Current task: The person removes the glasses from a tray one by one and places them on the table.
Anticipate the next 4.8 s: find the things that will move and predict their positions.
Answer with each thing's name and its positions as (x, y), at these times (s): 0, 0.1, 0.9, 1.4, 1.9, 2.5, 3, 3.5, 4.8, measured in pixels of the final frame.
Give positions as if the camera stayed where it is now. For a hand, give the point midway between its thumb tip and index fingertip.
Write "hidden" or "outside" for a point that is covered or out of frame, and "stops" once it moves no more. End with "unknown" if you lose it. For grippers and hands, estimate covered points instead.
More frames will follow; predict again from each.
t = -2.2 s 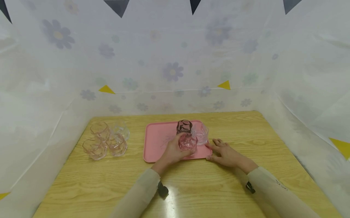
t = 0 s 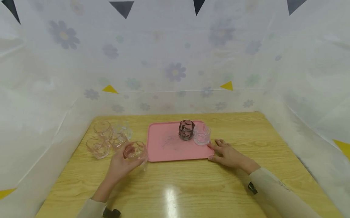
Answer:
pink faceted glass: (137, 154) (132, 156) (101, 164) (92, 166) stops
left hand: (140, 151) (137, 152) (106, 161) (96, 162) (94, 162) (91, 160) (97, 147) (135, 139) (179, 130)

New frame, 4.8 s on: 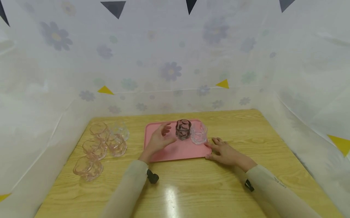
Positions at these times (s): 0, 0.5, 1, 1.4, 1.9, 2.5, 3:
dark smoky faceted glass: (183, 130) (183, 130) (183, 129) (183, 129) (183, 130) (174, 130) (161, 135)
left hand: (175, 130) (181, 126) (184, 125) (184, 126) (185, 127) (176, 127) (164, 132)

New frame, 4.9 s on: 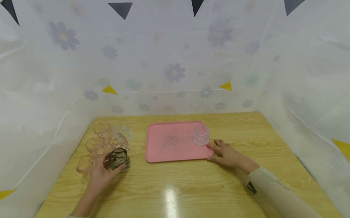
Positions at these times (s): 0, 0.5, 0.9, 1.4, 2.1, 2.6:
left hand: (121, 157) (117, 159) (115, 160) (113, 159) (113, 157) (119, 149)

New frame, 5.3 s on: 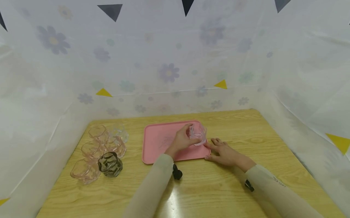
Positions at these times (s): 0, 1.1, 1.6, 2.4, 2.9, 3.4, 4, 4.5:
clear faceted glass: (197, 134) (185, 136) (169, 145) (138, 166) (122, 179) (103, 189) (94, 189) (92, 189)
left hand: (199, 132) (188, 133) (171, 144) (139, 165) (124, 179) (104, 188) (93, 188) (91, 187)

